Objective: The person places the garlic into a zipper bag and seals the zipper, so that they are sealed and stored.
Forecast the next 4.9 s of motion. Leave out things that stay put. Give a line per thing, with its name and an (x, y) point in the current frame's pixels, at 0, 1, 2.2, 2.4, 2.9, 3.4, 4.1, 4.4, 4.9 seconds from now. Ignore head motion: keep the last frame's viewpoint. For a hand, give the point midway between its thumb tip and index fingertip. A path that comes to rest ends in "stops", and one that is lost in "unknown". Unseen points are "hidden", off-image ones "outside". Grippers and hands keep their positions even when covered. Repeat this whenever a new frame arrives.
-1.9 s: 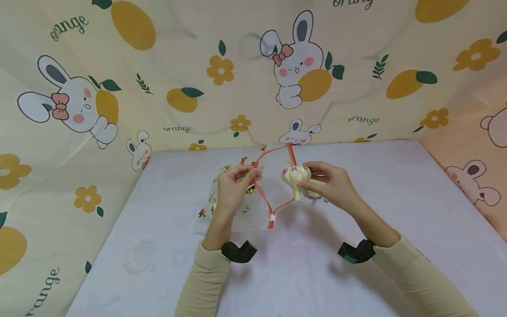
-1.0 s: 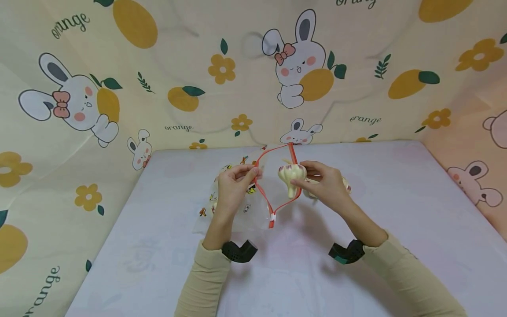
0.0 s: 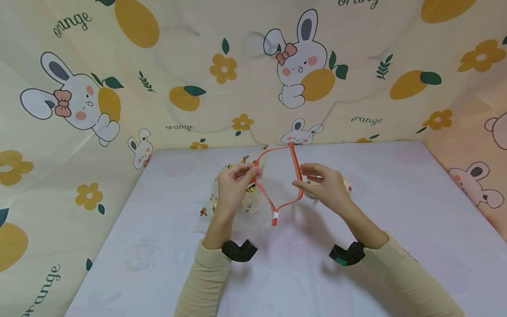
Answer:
right hand: (301, 175) (316, 176) (338, 169) (340, 169) (346, 170) (349, 172) (350, 175) (349, 177) (348, 180)

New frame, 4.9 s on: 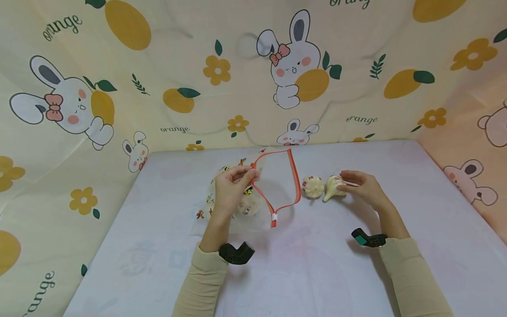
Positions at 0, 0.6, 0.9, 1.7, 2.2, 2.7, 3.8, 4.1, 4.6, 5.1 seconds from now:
white garlic bulb: (335, 187) (335, 187) (335, 187) (336, 186) (338, 182) (338, 177) (332, 172) (328, 172) (325, 172) (319, 174)
right hand: (344, 179) (343, 181) (342, 183) (342, 182) (344, 179) (344, 175) (338, 169) (335, 170) (331, 170) (326, 171)

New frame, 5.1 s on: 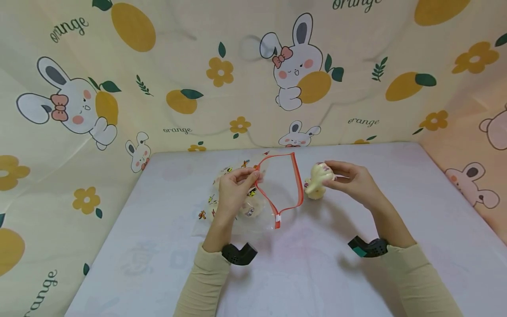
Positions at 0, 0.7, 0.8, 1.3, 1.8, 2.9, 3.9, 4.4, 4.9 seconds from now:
white garlic bulb: (321, 175) (313, 176) (312, 176) (307, 179) (301, 183) (292, 188) (277, 198) stops
right hand: (328, 172) (319, 173) (317, 174) (313, 176) (307, 180) (299, 184) (312, 174) (317, 171) (321, 170)

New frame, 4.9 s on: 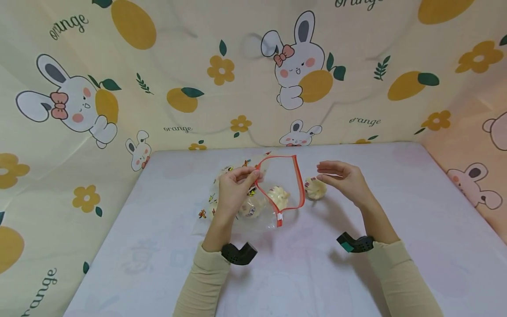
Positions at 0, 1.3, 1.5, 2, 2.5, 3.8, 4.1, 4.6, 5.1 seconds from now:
right hand: (322, 170) (323, 172) (323, 174) (322, 176) (322, 179) stops

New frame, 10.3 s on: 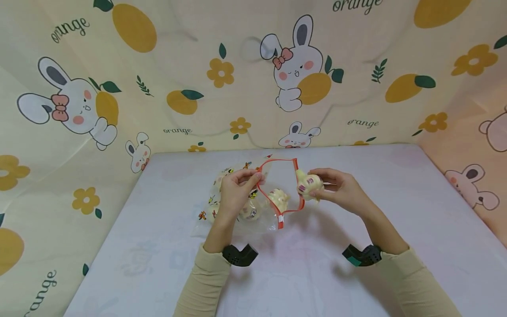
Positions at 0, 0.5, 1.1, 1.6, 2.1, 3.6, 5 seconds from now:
white garlic bulb: (310, 185) (306, 188) (302, 188) (298, 188) (296, 187) (287, 188) (273, 185)
right hand: (313, 184) (310, 187) (307, 187) (305, 187) (302, 185) (294, 186) (287, 191)

